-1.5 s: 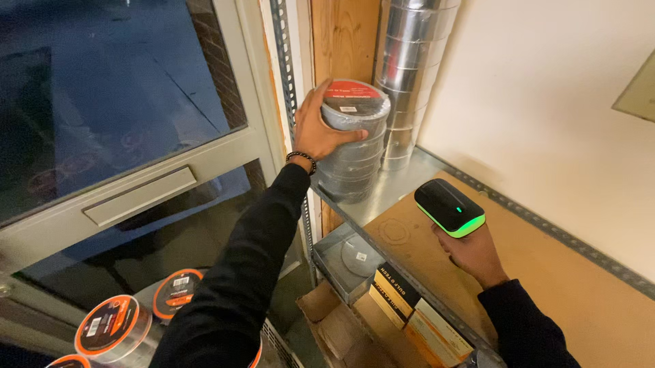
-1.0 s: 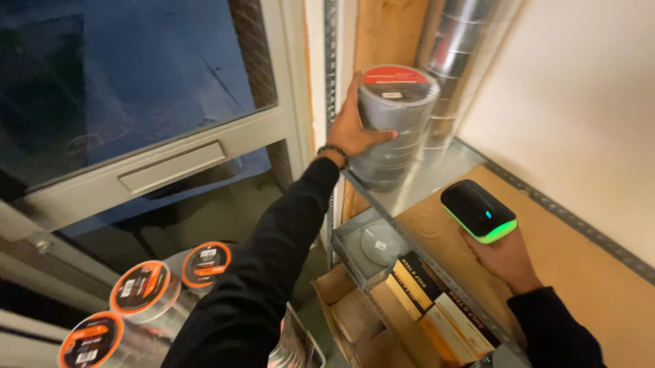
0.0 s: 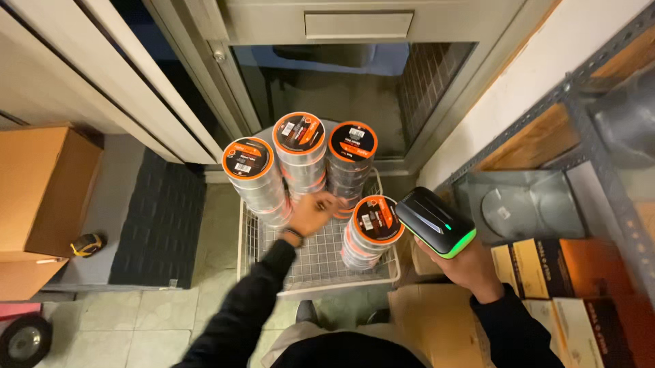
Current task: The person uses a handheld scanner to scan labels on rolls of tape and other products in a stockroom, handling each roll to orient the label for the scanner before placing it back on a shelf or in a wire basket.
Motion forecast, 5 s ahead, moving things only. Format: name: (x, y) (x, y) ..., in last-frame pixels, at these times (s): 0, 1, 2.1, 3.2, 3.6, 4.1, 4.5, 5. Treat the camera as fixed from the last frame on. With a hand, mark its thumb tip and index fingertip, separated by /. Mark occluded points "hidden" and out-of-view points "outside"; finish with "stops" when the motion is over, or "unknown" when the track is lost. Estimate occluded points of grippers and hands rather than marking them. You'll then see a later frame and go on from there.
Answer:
black and green handheld barcode scanner: (435, 222) (447, 264) (438, 267) (451, 249) (485, 267) outside outside outside
foil tape roll with orange-rimmed black label: (376, 223) (378, 220) (370, 211) (363, 169) (396, 174) (580, 184) outside outside
left hand: (339, 203)/(341, 204) (391, 247)/(366, 200) (351, 183)/(366, 191) (337, 145)/(347, 147) (371, 165)/(386, 154) (577, 198)/(557, 160) outside outside
right hand: (419, 247)/(430, 238) (427, 281)/(438, 284) (421, 289)/(426, 279) (432, 273)/(433, 275) (449, 279)/(459, 309) outside outside outside

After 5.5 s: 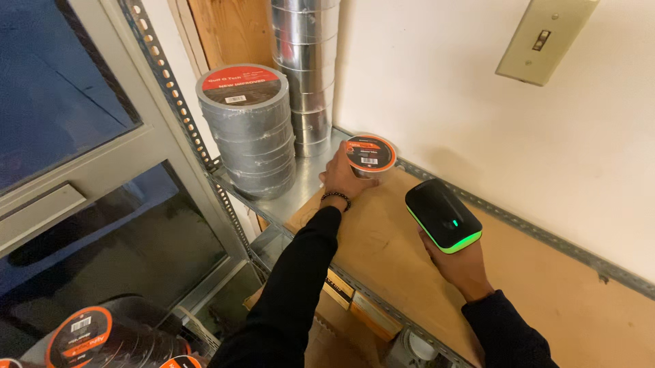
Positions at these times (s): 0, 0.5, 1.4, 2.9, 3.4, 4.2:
black and green handheld barcode scanner: (443, 216) (433, 217) (424, 229) outside outside outside
foil tape roll with orange-rimmed black label: (181, 363) (181, 363) hidden outside outside (151, 355)
left hand: (382, 182)/(343, 140) (383, 171)/(342, 144) (345, 175)/(344, 164) outside outside outside/(139, 338)
right hand: (421, 234)/(427, 233) (410, 225)/(418, 221) (401, 247)/(404, 224) outside outside outside

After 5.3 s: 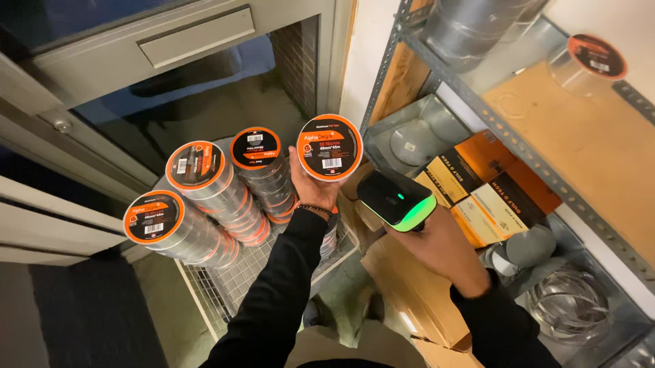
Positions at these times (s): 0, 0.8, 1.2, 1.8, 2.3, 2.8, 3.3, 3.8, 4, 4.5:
black and green handheld barcode scanner: (396, 200) (628, 176) outside outside outside outside outside outside outside (477, 193)
foil tape roll with orange-rimmed black label: (330, 148) (489, 102) (565, 66) (598, 55) (609, 49) (605, 48) (607, 48) (603, 50) (608, 46) (608, 46)
left hand: (290, 142)/(318, 135) (494, 132)/(494, 118) (588, 74)/(545, 67) (623, 80)/(573, 48) (630, 89)/(605, 13) (622, 86)/(593, 25) (618, 84)/(613, 38) (595, 85)/(606, 38) (570, 81)/(577, 74) (317, 178)/(319, 173)
right hand: (383, 217)/(386, 202) (592, 197)/(591, 166) outside outside outside outside outside outside outside (459, 215)/(460, 198)

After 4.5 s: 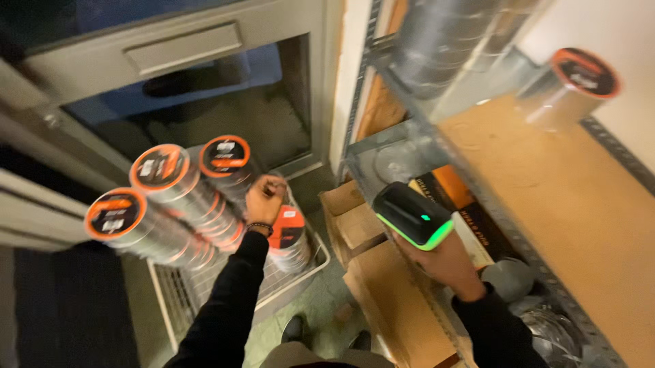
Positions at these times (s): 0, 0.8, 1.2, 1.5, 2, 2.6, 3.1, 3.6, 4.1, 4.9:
black and green handheld barcode scanner: (413, 216) (332, 240) (340, 246) (350, 247) (337, 266) (338, 263) (346, 260) (468, 211) outside outside
foil tape roll with red-orange label: (287, 229) (278, 224) (283, 227) (280, 232) (274, 224) (277, 214) (278, 212) (331, 178) (531, 111) (584, 51)
left hand: (280, 186)/(282, 182) (294, 236)/(259, 223) (294, 234)/(259, 226) (271, 223)/(261, 223) (269, 197)/(269, 194) (274, 186)/(274, 184) (273, 183)/(275, 181) (312, 144)/(320, 154) (504, 79)/(501, 81) (595, 8)/(558, 15)
right hand: (393, 237)/(398, 219) (320, 263)/(327, 255) (327, 267)/(335, 273) (343, 269)/(350, 269) (331, 290)/(331, 266) (334, 291)/(345, 276) (345, 284)/(350, 271) (447, 247)/(460, 217) (631, 200)/(639, 235) outside

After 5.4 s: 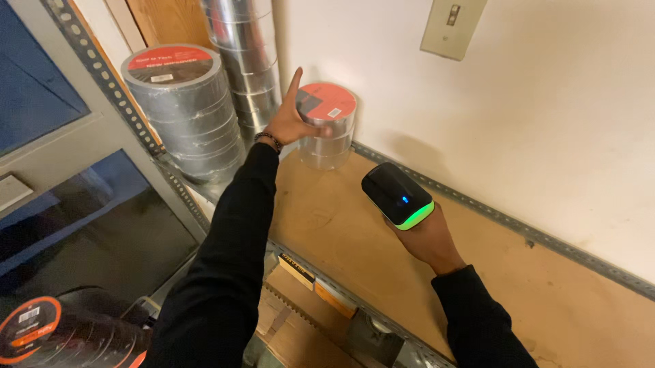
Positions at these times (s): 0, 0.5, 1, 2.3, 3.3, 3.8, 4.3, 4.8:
black and green handheld barcode scanner: (397, 196) (395, 199) (392, 200) (230, 348) outside outside outside outside
foil tape roll with red-orange label: outside outside outside outside outside outside outside (133, 360)
left hand: (338, 135)/(303, 67) (339, 143)/(305, 85) (338, 144)/(312, 97) outside outside/(144, 364) outside outside/(110, 362) outside/(128, 352)
right hand: (383, 217)/(386, 202) (382, 216)/(386, 209) (375, 216)/(379, 205) outside/(215, 338) outside outside outside outside

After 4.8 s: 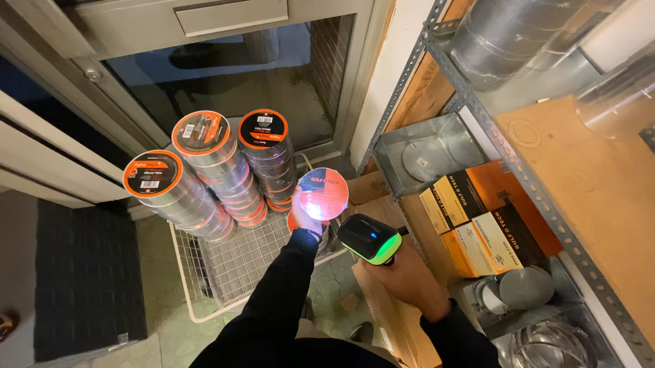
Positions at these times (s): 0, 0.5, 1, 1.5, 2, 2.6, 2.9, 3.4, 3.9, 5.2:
black and green handheld barcode scanner: (369, 239) (379, 237) (516, 196) outside outside outside outside outside outside (383, 246)
foil tape roll with red-orange label: (322, 194) (324, 191) (395, 143) (617, 60) outside outside outside outside outside hidden
left hand: (297, 188)/(310, 186) (297, 185)/(312, 182) (357, 138)/(381, 131) (568, 51)/(585, 45) outside outside outside outside (648, 75)/(639, 50) (316, 229)/(289, 233)
right hand: (364, 260)/(364, 245) (375, 257)/(371, 239) (481, 226)/(498, 200) outside outside outside outside outside outside (379, 263)/(380, 251)

